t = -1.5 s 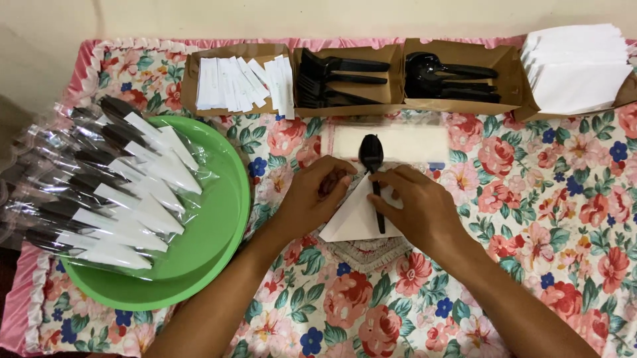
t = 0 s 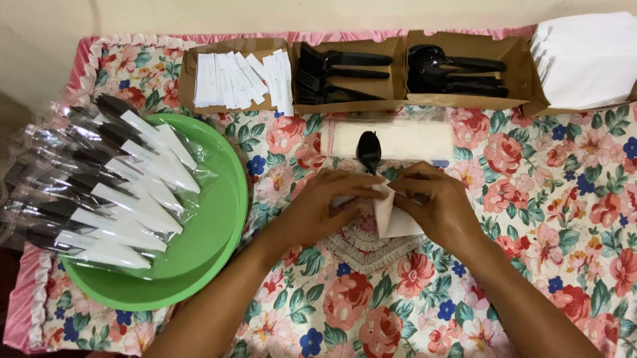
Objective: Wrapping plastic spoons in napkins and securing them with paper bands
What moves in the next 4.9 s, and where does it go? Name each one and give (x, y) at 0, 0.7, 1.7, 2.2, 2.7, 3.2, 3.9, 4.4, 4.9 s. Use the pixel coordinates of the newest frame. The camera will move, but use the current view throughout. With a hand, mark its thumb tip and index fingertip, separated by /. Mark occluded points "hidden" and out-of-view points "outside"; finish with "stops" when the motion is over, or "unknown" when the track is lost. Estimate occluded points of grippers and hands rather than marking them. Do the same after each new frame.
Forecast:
black plastic spoon and fork set: (373, 173) (373, 171) (360, 160) (336, 158) (323, 174) (315, 187) (312, 186) (320, 190) (365, 151)
white paper napkin: (390, 214) (396, 210) (385, 202) (380, 186) (377, 179) (372, 184) (348, 202) (352, 214) (376, 181)
left hand: (368, 204)/(385, 177) (373, 211)/(388, 196) (365, 190)/(351, 164) (355, 180)/(346, 178) (359, 178)/(346, 179) (354, 183)/(351, 182) (345, 181)/(348, 186) (353, 183)/(352, 191) (363, 191)/(363, 185)
right hand: (392, 194)/(388, 190) (400, 200)/(397, 189) (390, 197)/(386, 188) (387, 195)/(393, 182) (377, 204)/(386, 203) (373, 208)/(383, 198) (362, 220)/(365, 207) (368, 225)/(364, 211) (388, 201)/(388, 188)

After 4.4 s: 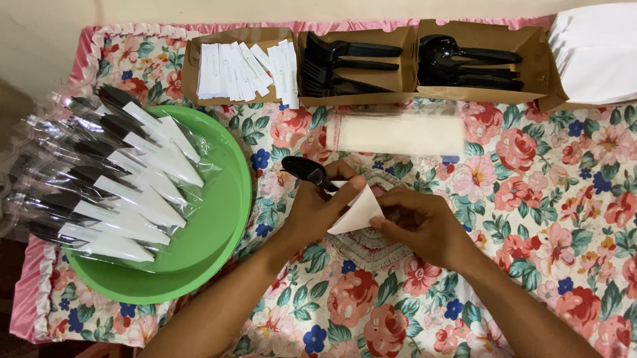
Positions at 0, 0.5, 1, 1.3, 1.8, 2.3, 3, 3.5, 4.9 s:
black plastic spoon and fork set: (326, 185) (373, 146) (361, 157) (363, 153) (371, 161) (302, 132) (249, 120) (244, 120) (328, 133)
white paper napkin: (358, 211) (384, 177) (378, 179) (378, 175) (378, 186) (331, 152) (278, 129) (272, 131) (347, 161)
narrow white paper packet: hidden hidden hidden hidden hidden hidden (275, 67) (275, 61) (360, 106)
left hand: (361, 179)/(359, 187) (371, 187)/(371, 181) (363, 186)/(357, 164) (370, 188)/(367, 171) (373, 195)/(369, 184) (335, 166)/(322, 166) (283, 142)/(277, 141) (277, 139)/(272, 132) (343, 171)/(338, 154)
right hand: (374, 222)/(370, 208) (396, 198)/(395, 185) (385, 205)/(383, 192) (381, 205)/(387, 175) (380, 202)/(378, 194) (376, 176)/(373, 164) (281, 71)/(287, 53) (277, 55)/(285, 43) (380, 137)/(383, 109)

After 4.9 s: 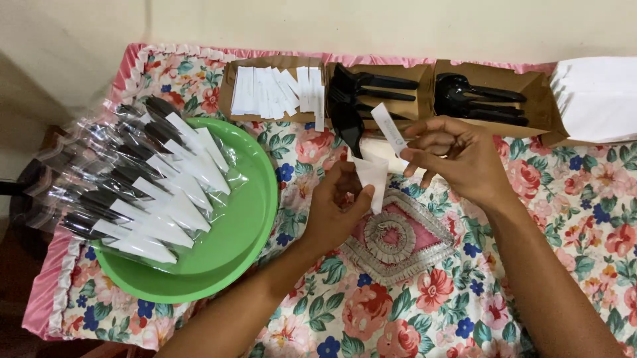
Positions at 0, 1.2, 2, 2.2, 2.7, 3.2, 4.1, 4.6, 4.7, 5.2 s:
black plastic spoon and fork set: (356, 152) (370, 156) (376, 159) (339, 141) (319, 138) (336, 140) (391, 158) (426, 132) stops
white paper napkin: (372, 178) (381, 188) (385, 189) (358, 167) (345, 159) (357, 168) (398, 195) (420, 175) (417, 177) (415, 170)
narrow white paper packet: (389, 129) (379, 147) (387, 161) (349, 137) (328, 131) (346, 138) (403, 160) (440, 136) stops
clear plastic sleeve: hidden hidden hidden (400, 158) (403, 156) (381, 219) (375, 225) (367, 223) (366, 223) (377, 229)
left hand: (369, 187)/(364, 172) (377, 193)/(373, 180) (380, 196)/(375, 182) (360, 178)/(352, 167) (341, 168)/(338, 164) (356, 177)/(348, 172) (382, 201)/(372, 188) (392, 211)/(364, 183) (394, 211)/(363, 180) (393, 210)/(376, 182)
right hand: (406, 158)/(409, 133) (388, 171)/(389, 159) (406, 147)/(401, 133) (414, 159)/(412, 145) (410, 171)/(407, 170) (385, 237)/(390, 238) (401, 185)/(405, 186) (427, 164)/(422, 142) (424, 165)/(419, 145) (421, 161)/(420, 136)

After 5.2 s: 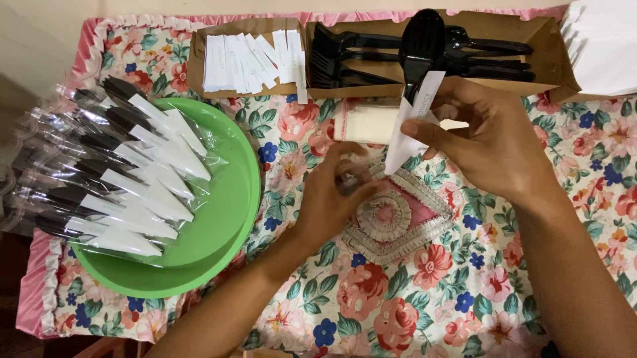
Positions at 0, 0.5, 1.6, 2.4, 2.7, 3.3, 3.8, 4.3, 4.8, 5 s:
black plastic spoon and fork set: (410, 92) (400, 100) (369, 138) (377, 129) (385, 139) (371, 160) (365, 175) (363, 185) (362, 189) (355, 176)
white paper napkin: (404, 140) (393, 143) (376, 176) (377, 171) (381, 177) (368, 197) (365, 210) (366, 222) (367, 227) (364, 213)
narrow white paper packet: (427, 94) (414, 102) (381, 139) (387, 134) (395, 142) (377, 164) (371, 178) (370, 192) (370, 197) (362, 182)
clear plastic sleeve: (366, 207) (374, 228) (372, 222) (353, 218) (355, 223) (357, 209) (364, 200) (367, 200) (366, 200) (360, 180)
left hand: (382, 186)/(363, 155) (386, 194)/(368, 142) (386, 190)/(361, 127) (378, 178)/(383, 170) (380, 184)/(387, 170) (363, 166)/(364, 182) (338, 150)/(367, 146) (333, 150)/(367, 145) (327, 148)/(366, 140) (315, 149)/(351, 119)
right hand: (410, 129)/(408, 100) (397, 129)/(395, 107) (373, 162)/(379, 153) (402, 117)/(395, 88) (437, 86)/(395, 78) (411, 99)/(378, 111) (397, 109)/(370, 129) (391, 117)/(366, 141) (387, 121)/(364, 143) (394, 118)/(384, 100)

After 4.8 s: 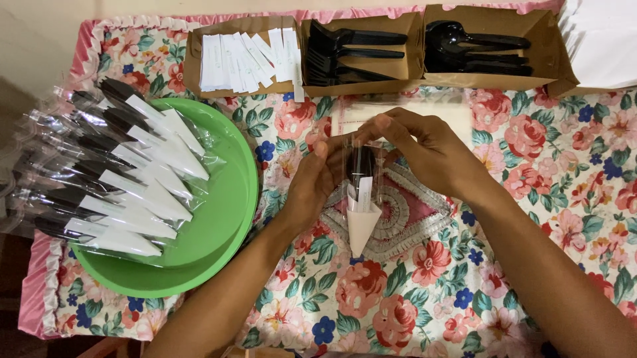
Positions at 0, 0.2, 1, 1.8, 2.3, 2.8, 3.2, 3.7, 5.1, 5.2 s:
black plastic spoon and fork set: (356, 186) (350, 173) (369, 112) (338, 161) (339, 174) (354, 162) (350, 106) (129, 123) (133, 139) (133, 139)
white paper napkin: (362, 224) (359, 210) (367, 144) (360, 182) (368, 189) (381, 179) (374, 134) (178, 152) (177, 165) (177, 165)
narrow white paper packet: (365, 194) (357, 179) (378, 113) (344, 158) (347, 170) (364, 156) (361, 101) (145, 128) (147, 145) (147, 145)
clear plastic sleeve: (361, 197) (355, 177) (377, 99) (330, 150) (329, 163) (343, 151) (349, 87) (140, 123) (134, 138) (134, 138)
left hand: (321, 145)/(361, 136) (308, 146)/(345, 115) (350, 153)/(349, 136) (282, 132)/(297, 127) (261, 133)/(283, 106) (249, 143)/(282, 124) (274, 128)/(310, 130) (277, 138)/(301, 130) (295, 126)/(322, 127) (315, 129)/(326, 131)
right hand: (380, 116)/(358, 140) (387, 113)/(377, 96) (360, 158)/(362, 142) (354, 194)/(359, 187) (368, 202)/(367, 197) (377, 191)/(402, 186) (354, 153)/(382, 157) (150, 184)/(142, 156) (157, 194)/(141, 185) (169, 194)/(154, 186)

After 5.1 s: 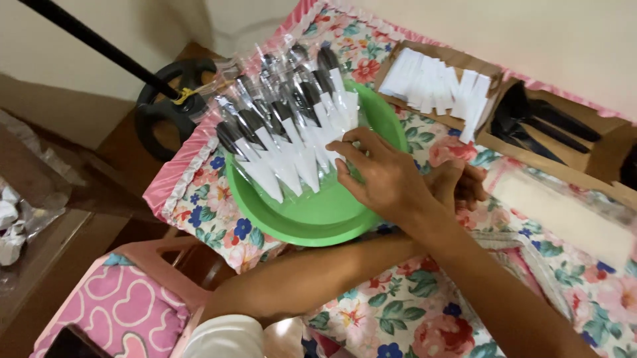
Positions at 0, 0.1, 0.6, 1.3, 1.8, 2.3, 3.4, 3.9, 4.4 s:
left hand: (461, 163)/(483, 176) (483, 176)/(489, 183) (537, 222)/(533, 220) (548, 252)/(548, 253) (555, 254)/(554, 257) (548, 254)/(541, 254) (552, 253)/(543, 255) (548, 252)/(538, 251) (558, 253)/(551, 254)
right hand: (340, 161)/(334, 148) (351, 166)/(345, 154) (409, 198)/(404, 188) (585, 263)/(580, 254) (588, 268)/(588, 256) outside outside outside outside

